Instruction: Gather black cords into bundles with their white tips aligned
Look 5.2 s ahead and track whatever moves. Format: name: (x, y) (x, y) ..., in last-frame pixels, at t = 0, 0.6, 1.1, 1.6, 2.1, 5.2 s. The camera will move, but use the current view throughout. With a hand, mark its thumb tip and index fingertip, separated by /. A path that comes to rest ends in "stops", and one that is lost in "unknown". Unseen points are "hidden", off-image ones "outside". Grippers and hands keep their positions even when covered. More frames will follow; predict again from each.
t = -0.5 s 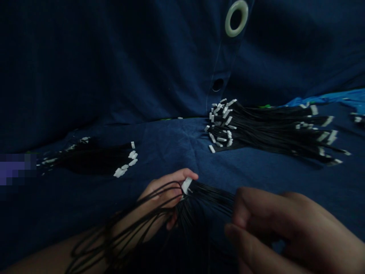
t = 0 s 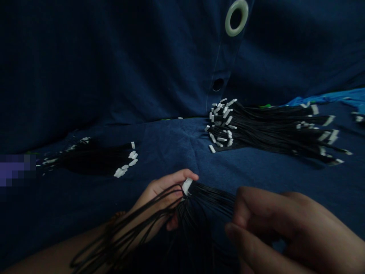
bundle of black cords with white tip: (197, 199) (200, 204) (204, 210) (200, 195) (202, 194) (201, 205)
right hand: (222, 234)/(237, 255) (222, 233)/(233, 255) (215, 206)/(213, 217) (222, 252)/(217, 266) (195, 218)/(189, 223) (220, 217)/(226, 240)

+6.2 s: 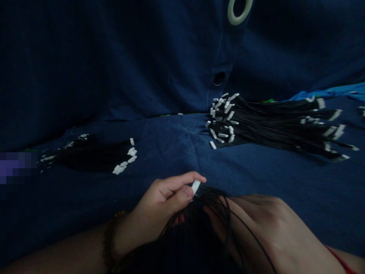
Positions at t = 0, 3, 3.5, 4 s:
right hand: (226, 219)/(217, 239) (243, 218)/(228, 231) unknown

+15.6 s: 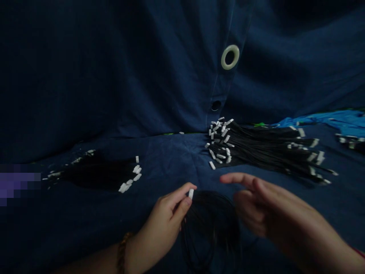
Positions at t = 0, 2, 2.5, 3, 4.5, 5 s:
bundle of black cords with white tip: (210, 217) (214, 207) (204, 199) (203, 205) (211, 210) (212, 210)
left hand: (193, 198)/(197, 189) (198, 211)/(200, 201) (195, 196)/(197, 189) (188, 189)/(187, 182) (194, 214)/(198, 201) (194, 217)/(202, 204)
right hand: (249, 174)/(224, 180) (219, 232)/(209, 227) (226, 216)/(211, 211) outside unknown

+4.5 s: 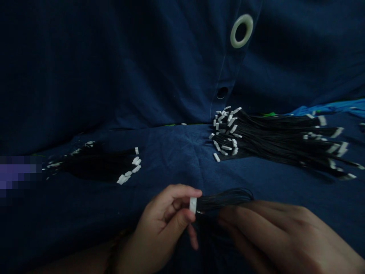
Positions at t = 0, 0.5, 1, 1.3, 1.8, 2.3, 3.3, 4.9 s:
bundle of black cords with white tip: (216, 207) (218, 207) (219, 210) (220, 210) (220, 211) (222, 213) (218, 221) (218, 236)
left hand: (195, 211)/(200, 196) (195, 214)/(205, 200) (194, 214)/(209, 204) (193, 215)/(211, 206) (193, 216)/(210, 207) (195, 217)/(213, 210) (201, 226)/(214, 213) (196, 206)/(197, 190)

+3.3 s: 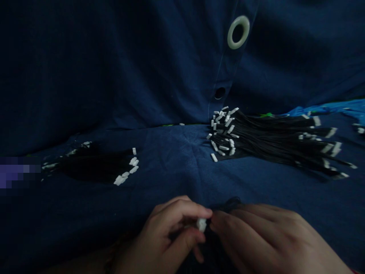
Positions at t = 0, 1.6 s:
bundle of black cords with white tip: (214, 222) (215, 237)
left hand: (198, 227)/(210, 214) (192, 207)/(194, 191)

